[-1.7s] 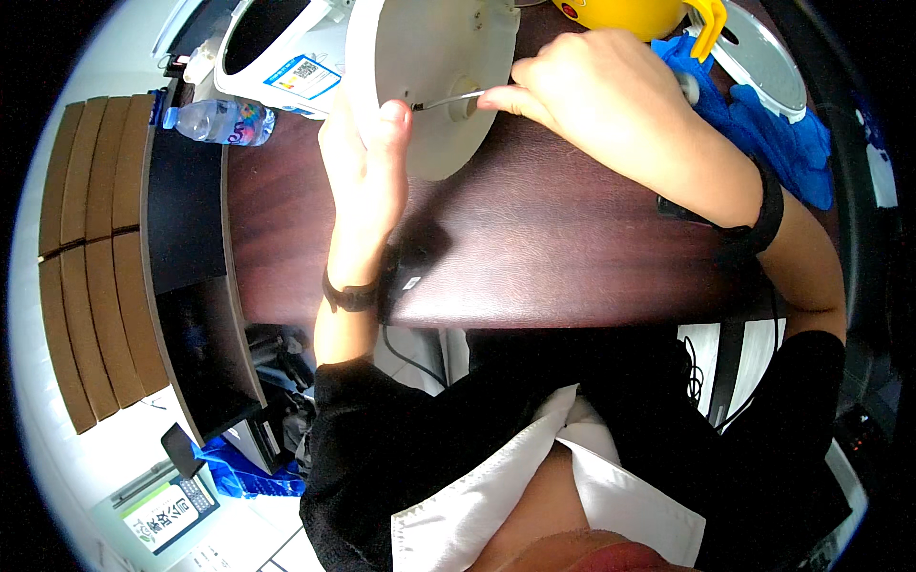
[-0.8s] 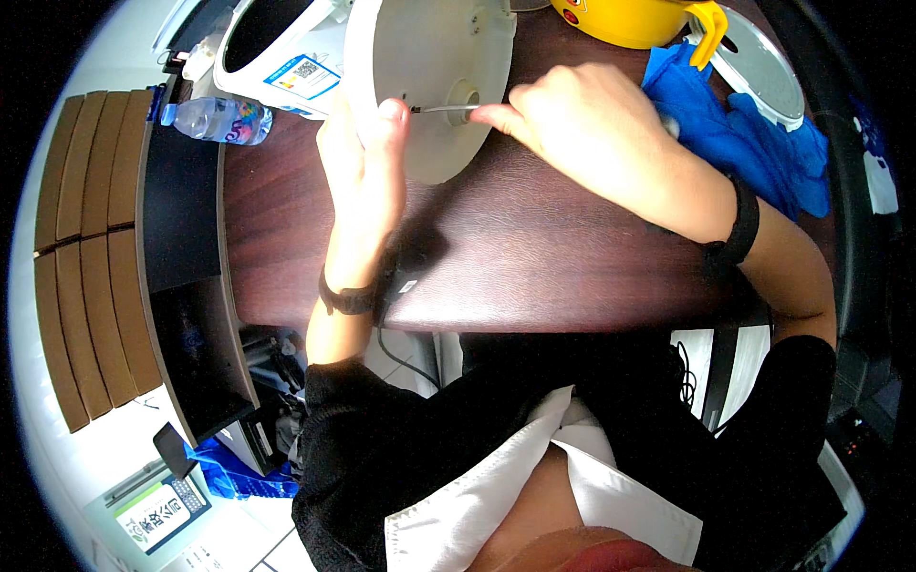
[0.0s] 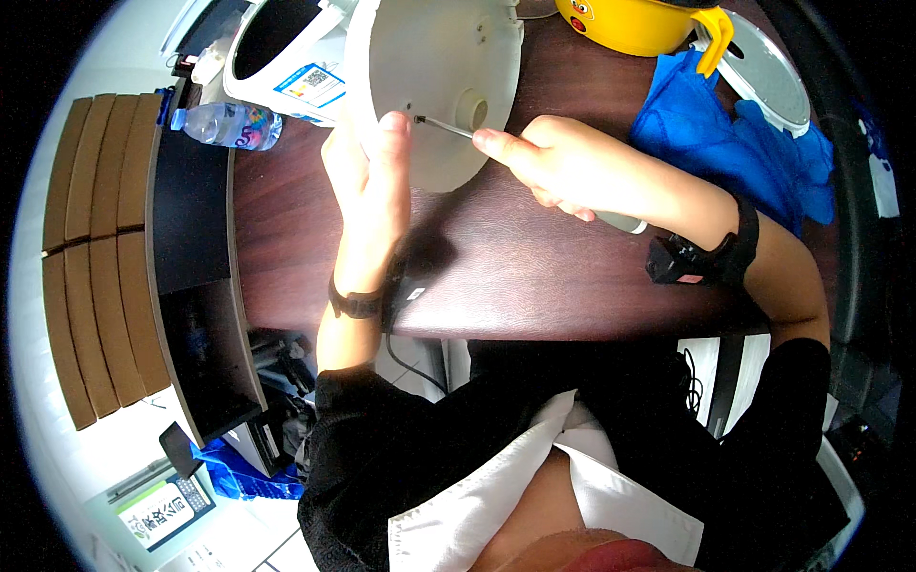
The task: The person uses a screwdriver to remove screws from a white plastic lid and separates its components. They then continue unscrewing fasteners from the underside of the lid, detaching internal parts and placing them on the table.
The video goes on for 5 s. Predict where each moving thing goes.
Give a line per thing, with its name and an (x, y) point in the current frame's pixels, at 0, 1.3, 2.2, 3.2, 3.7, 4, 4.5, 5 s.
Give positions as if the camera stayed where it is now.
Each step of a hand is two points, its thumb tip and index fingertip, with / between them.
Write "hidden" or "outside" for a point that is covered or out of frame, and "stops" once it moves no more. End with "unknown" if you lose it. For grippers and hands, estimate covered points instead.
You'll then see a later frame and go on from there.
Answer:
white plastic rice cooker lid: (437, 86) (439, 92) (460, 117) (567, 92) (569, 89) (568, 89) stops
gray-handled screwdriver: (532, 169) (531, 171) (563, 206) (627, 155) (605, 186) (600, 192) (594, 198) (629, 148)
small metal screw: (419, 119) (417, 120) hidden (515, 115) (511, 113) (513, 113) stops
left hand: (394, 113)/(396, 94) (374, 111)/(392, 100) (440, 155)/(425, 94) (477, 124)/(495, 55) (478, 118)/(498, 60) (485, 118)/(503, 55) (488, 116)/(505, 55) (503, 130)/(503, 57)
right hand: (478, 140)/(551, 189) (475, 137)/(548, 189) (520, 174)/(594, 241) (594, 149)/(642, 181) (574, 157)/(599, 199) (577, 160)/(592, 207) (569, 165)/(598, 227) (581, 146)/(624, 152)

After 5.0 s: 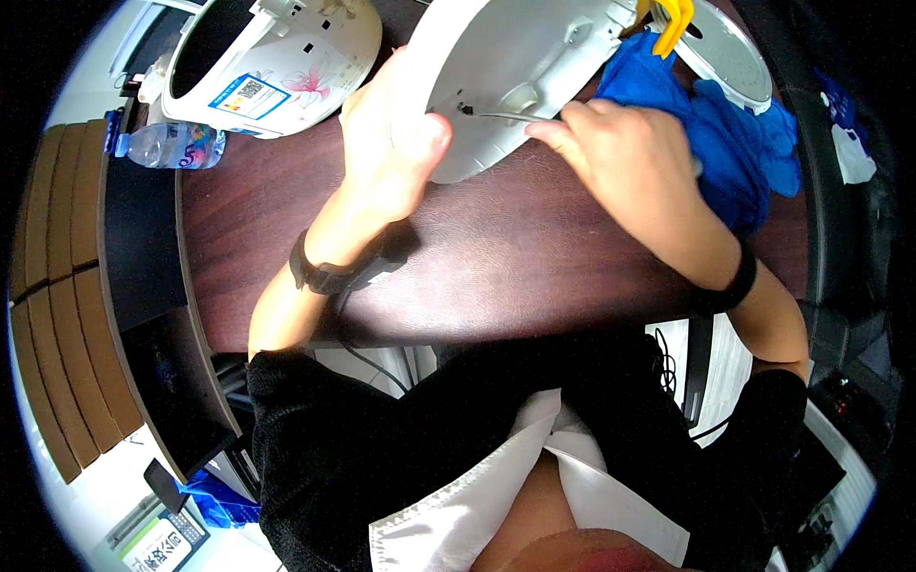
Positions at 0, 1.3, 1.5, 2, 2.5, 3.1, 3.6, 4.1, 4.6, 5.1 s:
white plastic rice cooker lid: (512, 77) (515, 70) (515, 69) (509, 69) (510, 91) (500, 86) (495, 65) (494, 60) (306, 102) (219, 209)
gray-handled screwdriver: (587, 134) (604, 130) (601, 144) (556, 183) (560, 197) (585, 149) (526, 129) (520, 135) (682, 66) (487, 61)
small metal screw: (465, 110) (466, 110) (462, 103) (461, 102) (469, 123) (464, 106) (462, 112) (460, 116) (449, 90) (442, 73)
left hand: (448, 126)/(448, 47) (451, 121)/(447, 50) (450, 120)/(448, 47) (445, 118)/(444, 42) (448, 129)/(451, 65) (433, 97)/(441, 60) (436, 104)/(448, 57) (431, 107)/(443, 64) (109, 193)/(158, 119) (150, 359)/(150, 285)
right hand: (535, 136)/(581, 139) (544, 131)/(594, 142) (555, 135)/(600, 173) (523, 146)/(574, 226) (529, 175)/(561, 211) (522, 143)/(555, 157) (465, 121)/(481, 124) (464, 135)/(474, 116) (610, 40)/(605, 48) (441, 53)/(451, 56)

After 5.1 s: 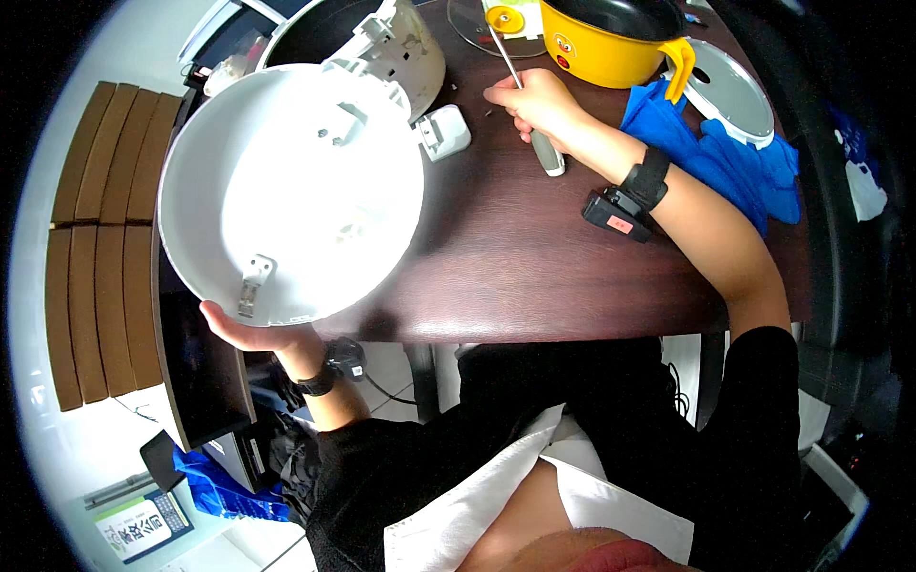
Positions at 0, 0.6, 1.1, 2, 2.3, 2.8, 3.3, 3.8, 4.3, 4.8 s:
white plastic rice cooker lid: (292, 194) (443, 123) (519, 143) (477, 106) (477, 106) (477, 107) (477, 107) (475, 105) (472, 104) (463, 108)
gray-handled screwdriver: (527, 104) (614, 97) (615, 54) (553, 143) (552, 145) (563, 144) (548, 158) (540, 169) (533, 168) (537, 161)
small metal screw: (322, 133) (506, 62) (518, 93) (471, 77) (471, 78) (476, 79) (474, 78) (476, 79) (472, 79) (467, 79)
left hand: (201, 305)/(213, 246) (306, 211)/(346, 160) (448, 111)/(458, 79) (413, 134)/(406, 91) (415, 142)/(404, 87) (415, 142)/(408, 86) (416, 140)/(407, 89) (425, 153)/(412, 88) (423, 169)/(409, 90) (429, 166)/(405, 99)
right hand: (490, 95)/(498, 98) (562, 82)/(555, 94) (565, 65)/(564, 49) (524, 122)/(561, 172) (522, 127)/(551, 162) (532, 121)/(569, 172) (527, 114)/(561, 173) (521, 120)/(551, 184) (514, 122)/(530, 175) (511, 116)/(537, 170)

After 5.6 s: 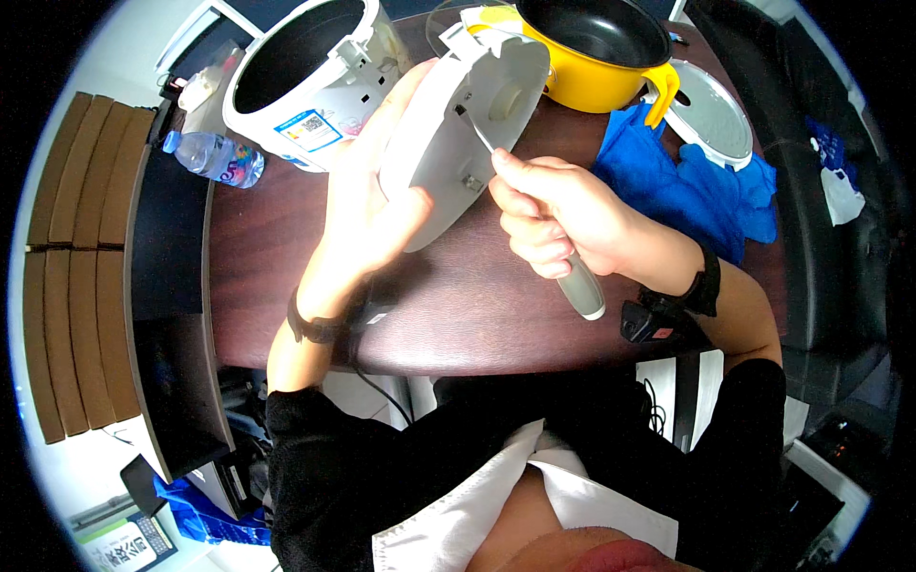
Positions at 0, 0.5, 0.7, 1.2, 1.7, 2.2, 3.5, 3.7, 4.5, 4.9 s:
white plastic rice cooker lid: (462, 136) (461, 140) (475, 134) (478, 133) (475, 130) (483, 132) (475, 123) stops
gray-handled screwdriver: (532, 209) (564, 147) (562, 166) (548, 206) (565, 144) (560, 190) (544, 187) (541, 193) (543, 195) (580, 129)
small metal screw: (459, 110) (456, 112) (472, 105) (479, 104) (475, 100) (481, 105) (470, 96) stops
left hand: (431, 189)/(427, 70) (425, 192)/(422, 79) (438, 180)/(445, 66) (439, 176)/(447, 63) (438, 175)/(443, 61) (438, 178)/(451, 62) (440, 159)/(429, 64) (442, 157)/(431, 64) (438, 172)/(434, 65) (433, 167)/(427, 69)
right hand: (502, 150)/(535, 210) (513, 143)/(542, 155) (518, 143)/(540, 178) (516, 146)/(546, 209) (513, 131)/(541, 144) (523, 146)/(562, 204) (509, 134)/(549, 192) (508, 140)/(546, 197) (510, 139)/(548, 198) (526, 124)/(560, 130)

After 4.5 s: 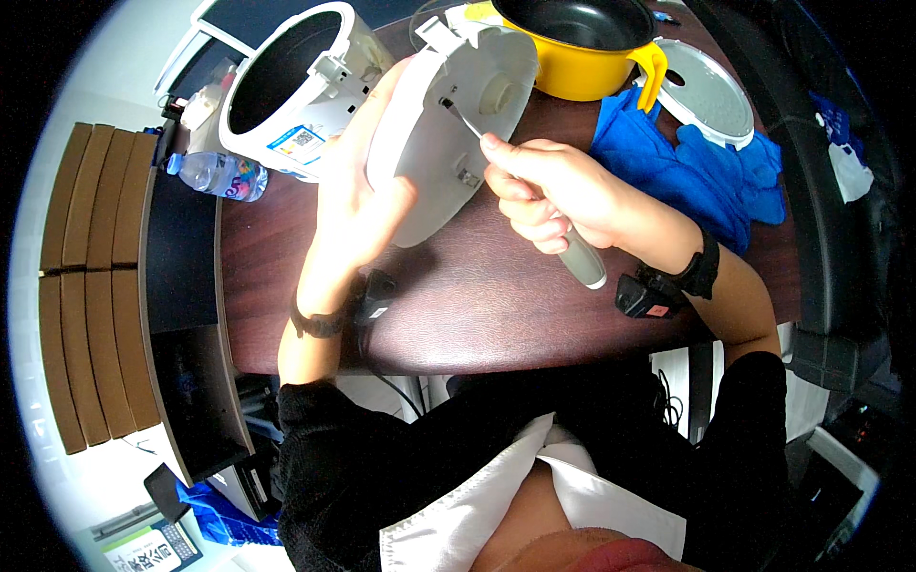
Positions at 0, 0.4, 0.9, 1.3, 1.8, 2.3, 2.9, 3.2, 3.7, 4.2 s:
gray-handled screwdriver: (527, 190) (562, 119) (539, 176) (547, 160) (556, 143) (564, 127) (543, 170) (537, 174) (563, 117) (546, 160)
right hand: (489, 137)/(532, 192) (505, 119)/(544, 122) (497, 129)/(542, 184) unknown

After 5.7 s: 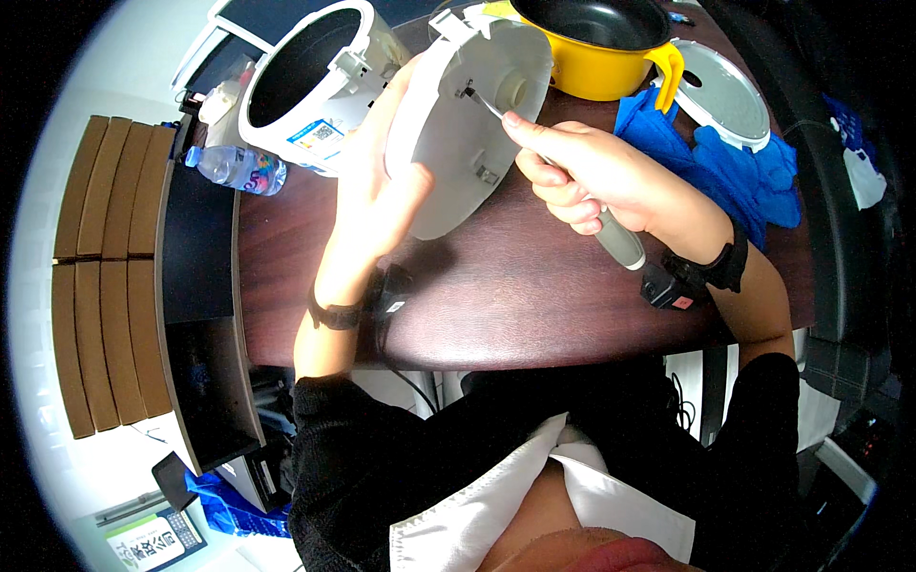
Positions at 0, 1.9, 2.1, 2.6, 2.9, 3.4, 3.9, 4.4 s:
white plastic rice cooker lid: (467, 123) (453, 119) (452, 120) (443, 123) (344, 139) (342, 160) (403, 159) (422, 163)
gray-handled screwdriver: (557, 174) (527, 115) (518, 115) (548, 81) (560, 72) (546, 98) (537, 167) (520, 179)
small metal screw: (464, 92) (454, 88) (450, 92) (477, 103) (489, 108) (506, 116) hidden hidden
left hand: (431, 162)/(418, 69) (430, 156)/(415, 57) (425, 156)/(416, 61) (395, 143)/(389, 68) (252, 155)/(266, 96) (246, 179)/(264, 128) (350, 151)/(356, 94) (369, 159)/(376, 104)
right hand: (512, 118)/(567, 175) (466, 100)/(465, 79) (464, 103)/(464, 80) (487, 79)/(499, 70) (521, 74)/(538, 73) (493, 85)/(506, 98) (507, 121)/(532, 177) (484, 135)/(518, 188)

